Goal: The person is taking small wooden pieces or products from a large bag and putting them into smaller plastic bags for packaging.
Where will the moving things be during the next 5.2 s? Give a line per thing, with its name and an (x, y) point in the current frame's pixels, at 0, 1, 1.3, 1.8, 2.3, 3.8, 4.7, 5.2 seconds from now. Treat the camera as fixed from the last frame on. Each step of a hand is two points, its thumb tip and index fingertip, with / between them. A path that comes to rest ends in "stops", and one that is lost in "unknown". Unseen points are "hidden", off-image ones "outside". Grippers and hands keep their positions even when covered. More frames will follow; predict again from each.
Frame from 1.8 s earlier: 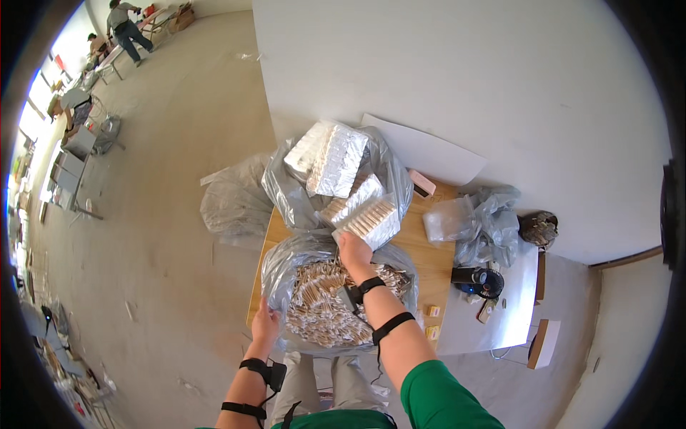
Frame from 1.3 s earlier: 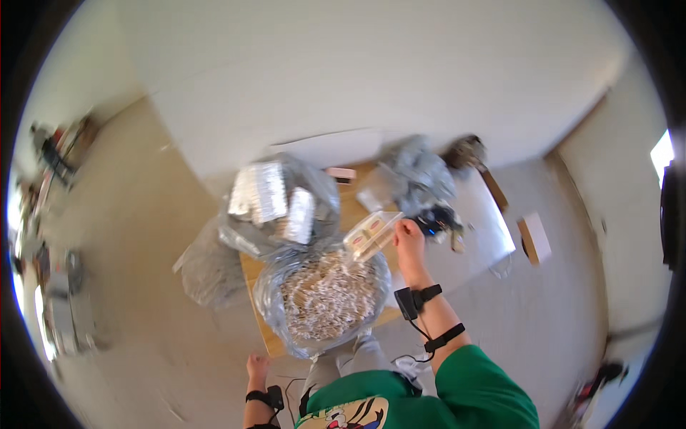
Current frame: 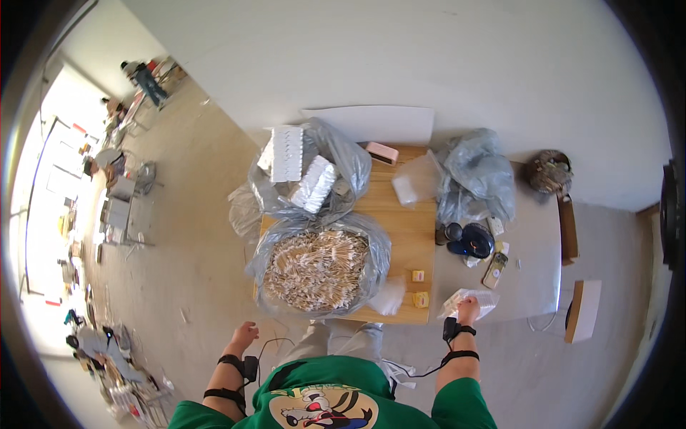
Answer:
large gray bag of loose cotton swabs: (318, 266) (311, 268) (310, 270) (306, 266) (306, 263) (299, 261) (303, 257) (309, 250)
left hand: (257, 329)/(255, 324) (270, 279)/(253, 261) (256, 273)/(254, 265) (255, 272)/(253, 269) (238, 262)/(243, 262) (221, 253)/(223, 246) (220, 259)/(223, 267) (234, 261)/(235, 266)
right hand: (464, 301)/(463, 301) (307, 232)/(311, 227) (313, 237)/(319, 239) (321, 239)/(321, 235) (319, 257)/(319, 250) (392, 231)/(397, 242) (353, 214)/(361, 215) (313, 246)/(333, 229)

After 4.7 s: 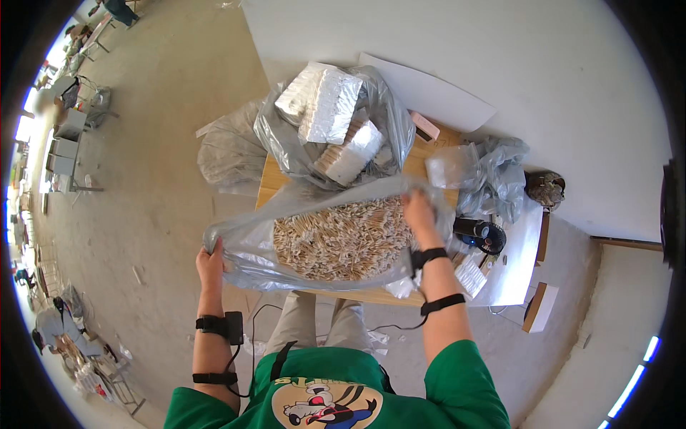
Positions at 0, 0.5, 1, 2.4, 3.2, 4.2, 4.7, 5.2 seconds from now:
left hand: (218, 239)/(222, 249) (245, 245)/(246, 252) (238, 243)/(238, 252) (231, 251)/(235, 254) (238, 245)/(236, 250) (310, 278)/(307, 268) (319, 237)/(326, 225) (323, 236)/(332, 220)
right hand: (402, 197)/(407, 198) (338, 222)/(363, 204) (349, 233)/(351, 208) (352, 236)/(345, 212) (366, 254)/(372, 241) (383, 249)/(379, 243) (351, 228)/(347, 218) (361, 252)/(354, 240)

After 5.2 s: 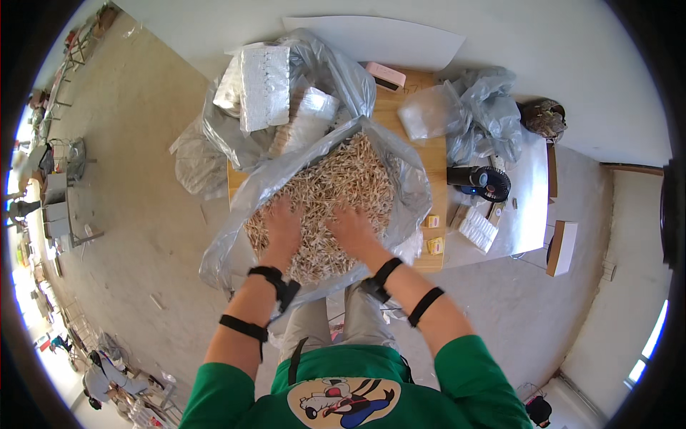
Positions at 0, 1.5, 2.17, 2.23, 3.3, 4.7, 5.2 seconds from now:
clear plastic outer bag for swab packets: (476, 228) (476, 228) (476, 228) (476, 228) (476, 228) (480, 231) (296, 234)
left hand: (295, 224)/(300, 205) (294, 285)/(289, 278) (282, 216)/(284, 195) (279, 208)/(279, 187) (326, 253)/(322, 236) (401, 272)/(394, 268) (283, 225)/(289, 242)
right hand: (339, 233)/(328, 221) (365, 220)/(358, 206) (346, 193)/(337, 182) (345, 190)/(336, 178) (444, 233)/(443, 237) (499, 266)/(497, 275) (320, 254)/(321, 255)

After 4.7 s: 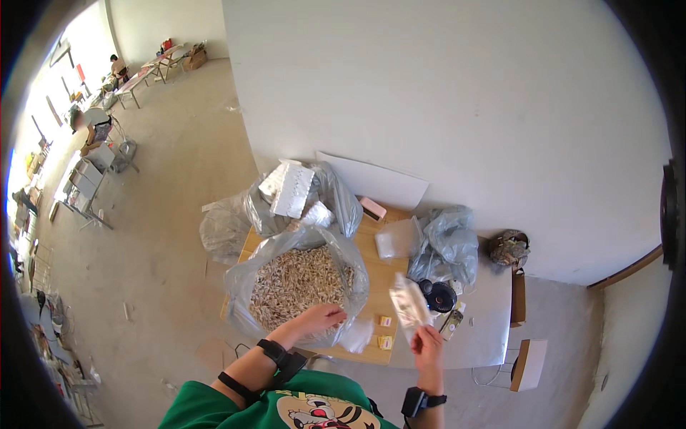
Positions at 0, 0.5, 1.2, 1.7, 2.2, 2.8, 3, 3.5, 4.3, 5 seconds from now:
clear plastic outer bag for swab packets: (409, 306) (284, 280) (285, 299) (286, 295) (288, 289) (291, 289) (290, 288) (291, 288) (292, 285) (293, 293)
left hand: (344, 316)/(341, 318) (282, 265)/(279, 282) (280, 283)/(273, 291) (272, 285)/(276, 290) (291, 298)/(290, 301) (292, 295)/(287, 299) (289, 297)/(286, 300) (291, 296)/(288, 301) (290, 293)/(288, 295) (269, 285)/(265, 287)
right hand: (420, 328)/(418, 336) (296, 290)/(297, 293) (289, 300)/(294, 301) (288, 296)/(292, 295) (293, 298)/(297, 293) (289, 300)/(292, 300) (290, 298)/(290, 300) (292, 297)/(291, 302) (290, 295)/(294, 296) (319, 290)/(323, 293)

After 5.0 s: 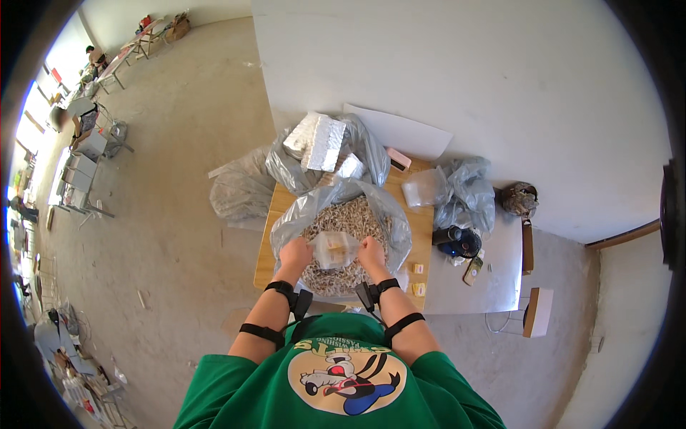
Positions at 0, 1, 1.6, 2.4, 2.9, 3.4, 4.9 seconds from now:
clear plastic outer bag for swab packets: (334, 250) (366, 226) (334, 221) (335, 237) (333, 233) (339, 232) (362, 233)
left hand: (311, 245)/(305, 248) (330, 208)/(336, 217) (300, 240)/(298, 236) (317, 217)/(314, 219) (305, 206)/(306, 208) (309, 199)/(308, 204) (331, 225)/(325, 219)
right hand: (359, 243)/(363, 246) (384, 239)/(370, 242) (360, 232)/(376, 210) (352, 246)/(361, 229) (367, 225)/(371, 225) (377, 215)/(381, 214) (404, 202)/(403, 202)

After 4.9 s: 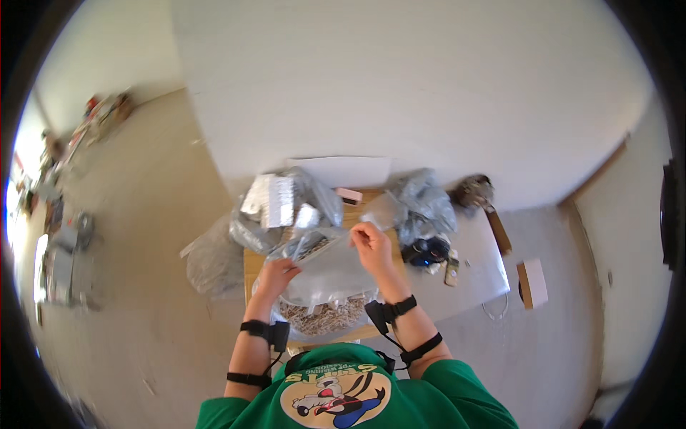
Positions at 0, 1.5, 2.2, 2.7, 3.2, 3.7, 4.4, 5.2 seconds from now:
clear plastic outer bag for swab packets: (327, 270) (449, 279) (452, 279) stops
small clear packet of cotton swabs: hidden hidden hidden hidden hidden (319, 289) (316, 279) (327, 273)
left hand: (301, 271)/(294, 268) (412, 265)/(410, 260) (347, 310)/(344, 302) (337, 316)/(332, 308) (319, 308)/(310, 309) (333, 297)/(331, 301) (316, 279)/(317, 283) (327, 280)/(324, 282)
right hand: (356, 232)/(356, 233) (460, 304)/(459, 306) (443, 308)/(442, 310) (428, 330)/(428, 329) (437, 313)/(436, 312) (401, 297)/(399, 297) (327, 276)/(329, 268) (333, 272)/(335, 264)

